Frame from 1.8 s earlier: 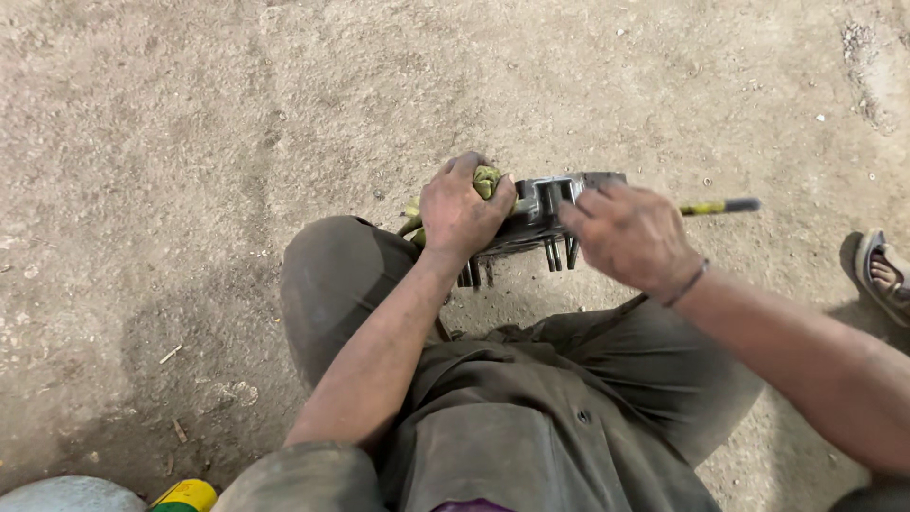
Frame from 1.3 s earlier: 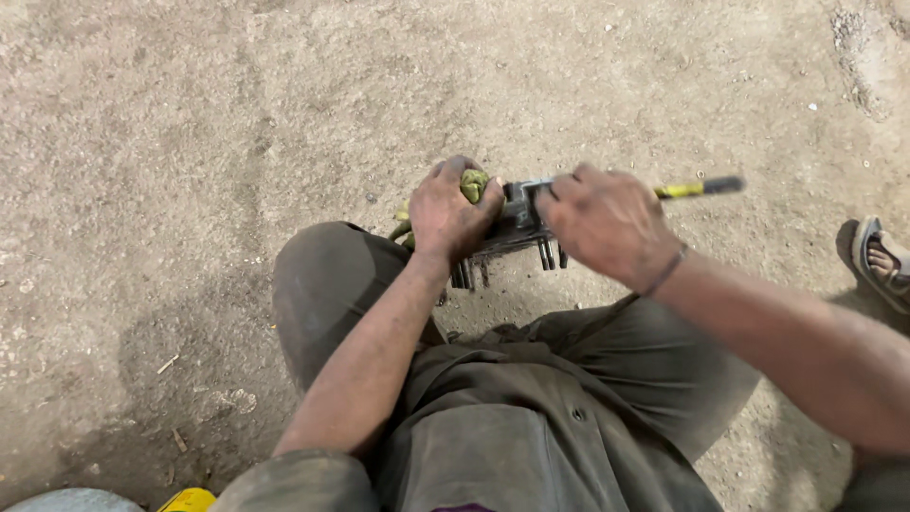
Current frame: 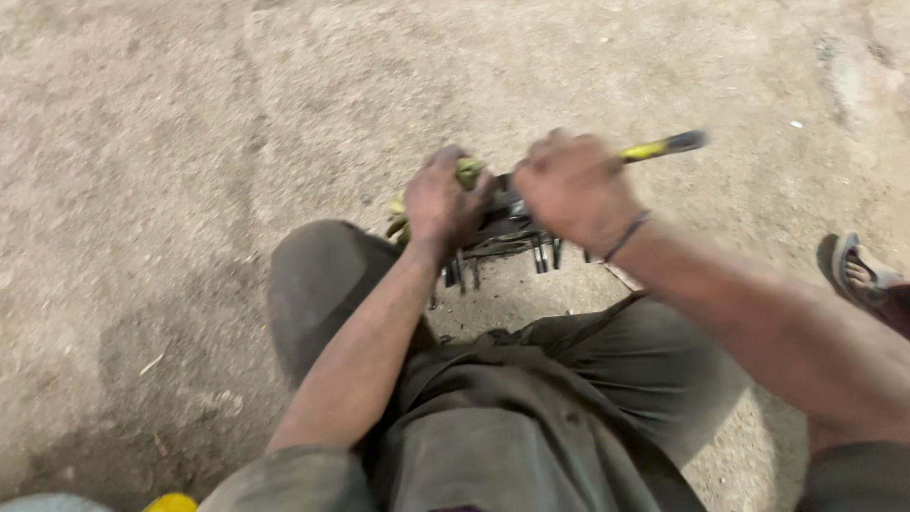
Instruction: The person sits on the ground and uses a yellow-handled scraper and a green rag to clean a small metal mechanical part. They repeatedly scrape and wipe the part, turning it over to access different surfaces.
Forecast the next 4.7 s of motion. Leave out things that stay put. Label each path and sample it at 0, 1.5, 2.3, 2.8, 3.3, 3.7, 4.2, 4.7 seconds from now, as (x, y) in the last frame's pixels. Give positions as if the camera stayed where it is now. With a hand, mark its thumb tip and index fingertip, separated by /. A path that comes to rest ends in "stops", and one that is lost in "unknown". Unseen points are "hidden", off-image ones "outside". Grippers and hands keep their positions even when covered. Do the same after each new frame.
yellow-handled scraper: (611, 158) (620, 230) (605, 232) (591, 242) (592, 295) (606, 260) (608, 250) (611, 231)
green rag: (465, 174) (477, 163) (492, 152) (468, 195) (463, 175) (474, 174) stops
left hand: (484, 176)/(468, 173) (500, 145)/(482, 137) (479, 107)/(467, 119) (489, 185)/(470, 179) (471, 157)/(462, 155) (486, 155)/(472, 146) (489, 160)/(474, 154) (494, 160)/(476, 160)
right hand: (548, 192)/(564, 189) (563, 186)/(567, 164) (555, 185)/(558, 174) (593, 183)/(575, 186) (575, 279)/(571, 254) (579, 262)/(582, 219) (558, 241)/(584, 244) (566, 227)/(599, 240)

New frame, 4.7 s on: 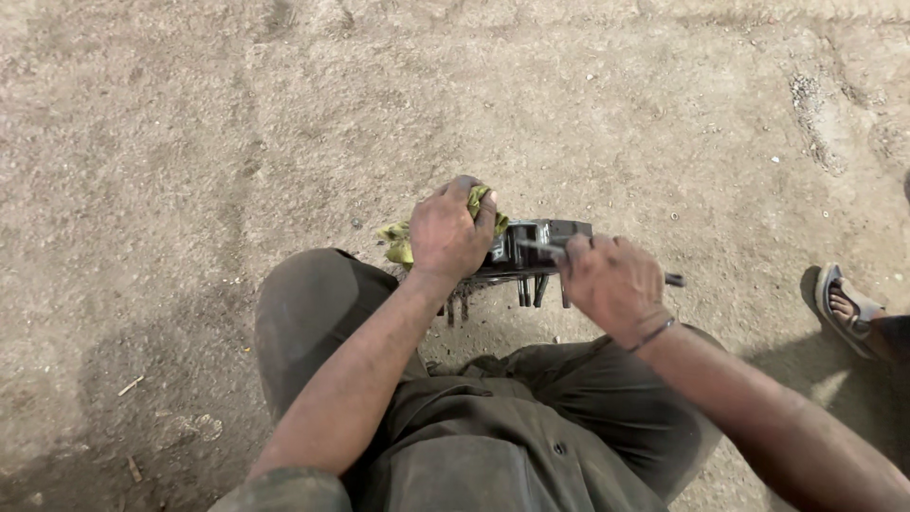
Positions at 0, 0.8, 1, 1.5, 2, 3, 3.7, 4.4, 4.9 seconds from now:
yellow-handled scraper: (600, 262) (607, 265) (608, 257) (613, 270) (612, 246) (611, 246) (587, 242) (606, 236) (606, 273)
right hand: (558, 257)/(589, 270) (567, 265)/(593, 271) (567, 256)/(598, 266) (572, 266)/(590, 252) (564, 252)/(588, 242) (556, 254)/(572, 244) (553, 233)/(560, 219) (558, 239)/(552, 222) (557, 268)/(557, 256)

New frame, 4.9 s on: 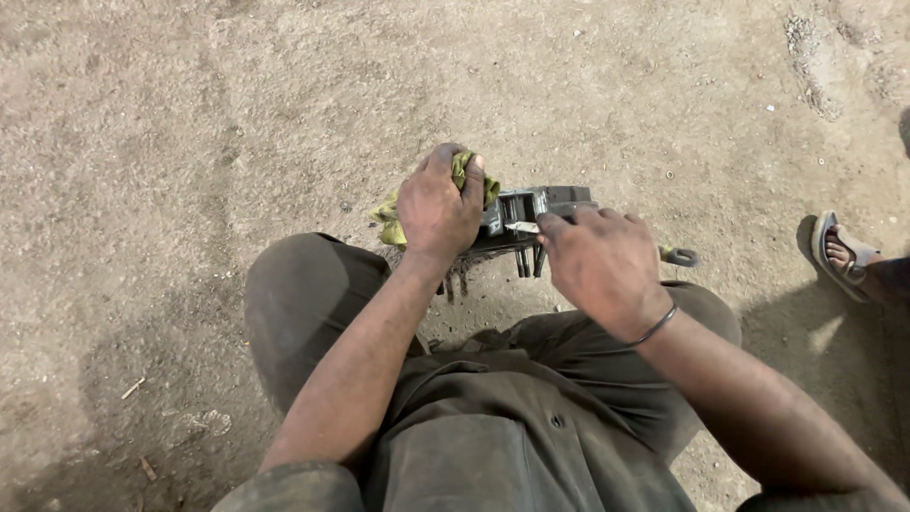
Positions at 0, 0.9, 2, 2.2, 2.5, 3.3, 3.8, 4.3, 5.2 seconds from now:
dark metal mechanical part with studs: (500, 226) (502, 222) (511, 217) (518, 217) (511, 227) (512, 226) (512, 227) (510, 225) (503, 223)
yellow-handled scraper: (600, 242) (553, 260) (513, 262) (515, 276) (583, 303) (511, 303) (521, 292) stops
green rag: (464, 174) (455, 175) (454, 211) (462, 216) (458, 213) (467, 211) (470, 211) (470, 208) (463, 204)
left hand: (480, 159)/(460, 152) (467, 157)/(457, 158) (450, 161)/(453, 189) (463, 168)/(448, 209) (448, 164)/(441, 206) (470, 163)/(457, 196) (477, 167)/(456, 195) (475, 166)/(444, 210) (467, 163)/(443, 191)
right hand: (548, 239)/(549, 226) (547, 254)/(549, 210) (510, 268)/(483, 230) (489, 271)/(493, 242) (551, 286)/(560, 286) (494, 284)/(509, 274) (504, 268)/(516, 262) (505, 276)/(515, 271) (500, 276)/(513, 265)

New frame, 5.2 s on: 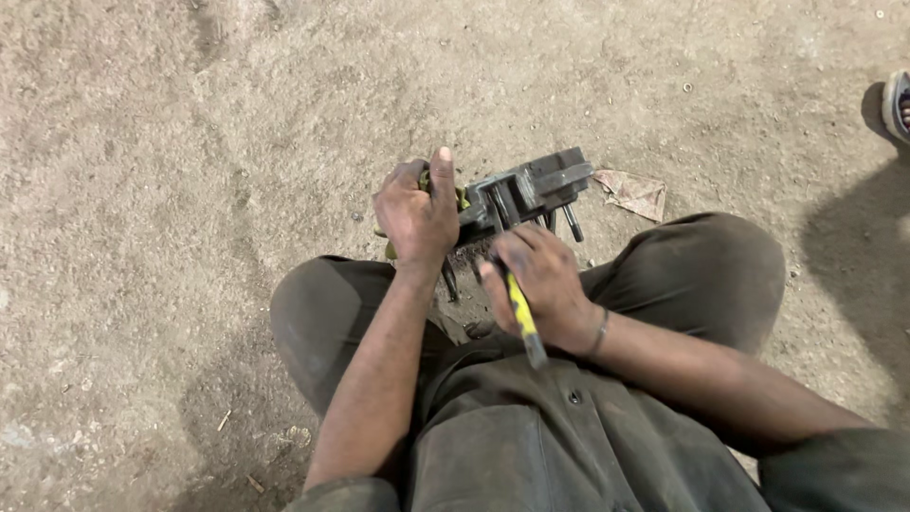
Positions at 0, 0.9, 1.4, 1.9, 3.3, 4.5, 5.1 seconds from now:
yellow-handled scraper: (513, 284) (515, 301) (503, 289) (515, 308) (525, 303) (551, 276) (536, 284)
green rag: (455, 195) (458, 197) (457, 194) (459, 194) (442, 170) stops
left hand: (444, 154)/(435, 186) (450, 149)/(431, 173) (448, 150)/(433, 177) (449, 146)/(432, 178) (453, 142)/(442, 168) (457, 137)/(438, 152) (462, 135)/(437, 146)
right hand: (489, 271)/(499, 257) (492, 279)/(496, 258) (488, 278)/(497, 265) (494, 289)/(499, 272) (502, 280)/(511, 268) (529, 261)/(540, 261) (517, 284)/(524, 264)

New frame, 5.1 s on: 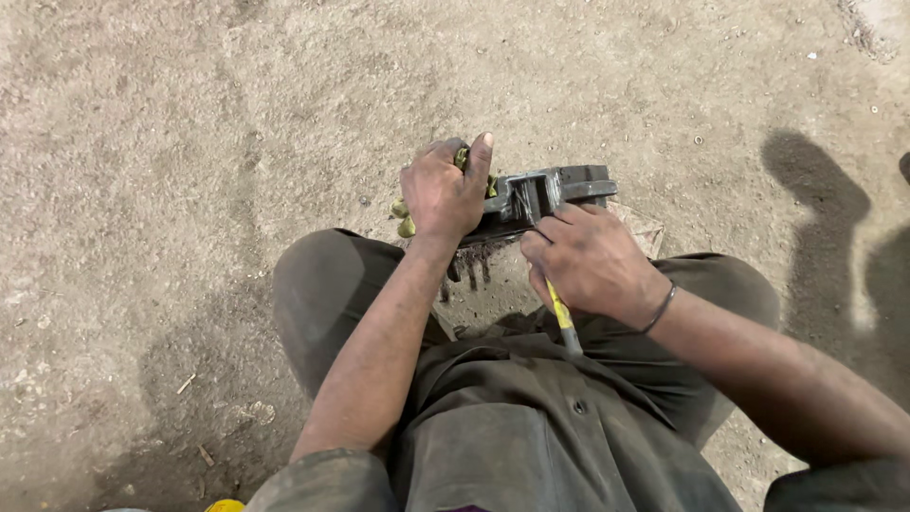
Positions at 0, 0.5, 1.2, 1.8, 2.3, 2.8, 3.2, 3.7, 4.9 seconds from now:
dark metal mechanical part with studs: (523, 203) (521, 201) (514, 204) (507, 204) stops
yellow-handled scraper: (550, 284) (548, 298) (594, 222) (597, 170) (585, 201) (570, 196) (576, 208) (578, 186) (580, 186)
left hand: (494, 135)/(460, 146) (489, 139)/(464, 161) (487, 134)/(464, 167) (488, 130)/(463, 147) (492, 130)/(469, 159) (492, 125)/(469, 145) (493, 125)/(471, 145) (493, 129)/(470, 155) (451, 117)/(458, 146)
right hand: (531, 282)/(540, 264) (537, 283)/(539, 270) (562, 215)/(573, 219) (530, 183)/(528, 171) (536, 197)/(527, 190) (536, 186)/(533, 184) (534, 204)/(535, 199) (538, 183)/(540, 184) (543, 206)/(531, 194)

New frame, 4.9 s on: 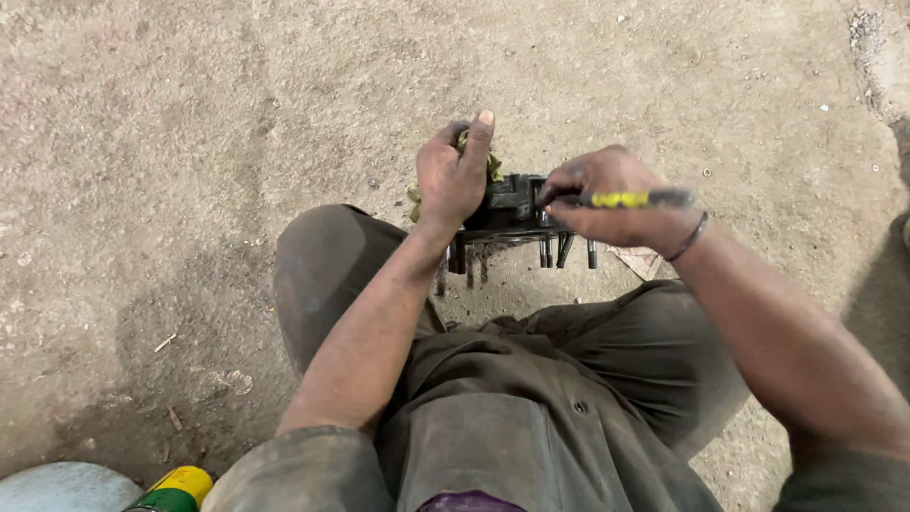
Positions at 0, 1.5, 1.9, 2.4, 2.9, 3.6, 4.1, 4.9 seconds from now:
dark metal mechanical part with studs: (518, 209) (517, 210) (519, 207) (518, 206) (530, 206) (536, 203) (522, 212) (527, 209)
yellow-handled scraper: (600, 201) (563, 192) (581, 182) (590, 192) (659, 171) (706, 162) (605, 188) (600, 127)
green rag: (482, 156) (487, 155) (488, 155) (488, 156) (488, 172) (505, 180) (501, 173) (502, 171)
left hand: (485, 117)/(483, 147) (499, 120)/(489, 148) (499, 118)/(486, 154) (499, 119)/(484, 152) (489, 129)/(490, 149) (507, 132)/(493, 169) (502, 126)/(496, 148) (504, 121)/(495, 147)
right hand: (562, 214)/(551, 202) (561, 200)/(560, 213) (555, 193)/(556, 202) (548, 217)/(547, 205) (573, 170)/(576, 162) (603, 148)/(592, 152) (555, 197)/(554, 181) (557, 176)/(556, 156)

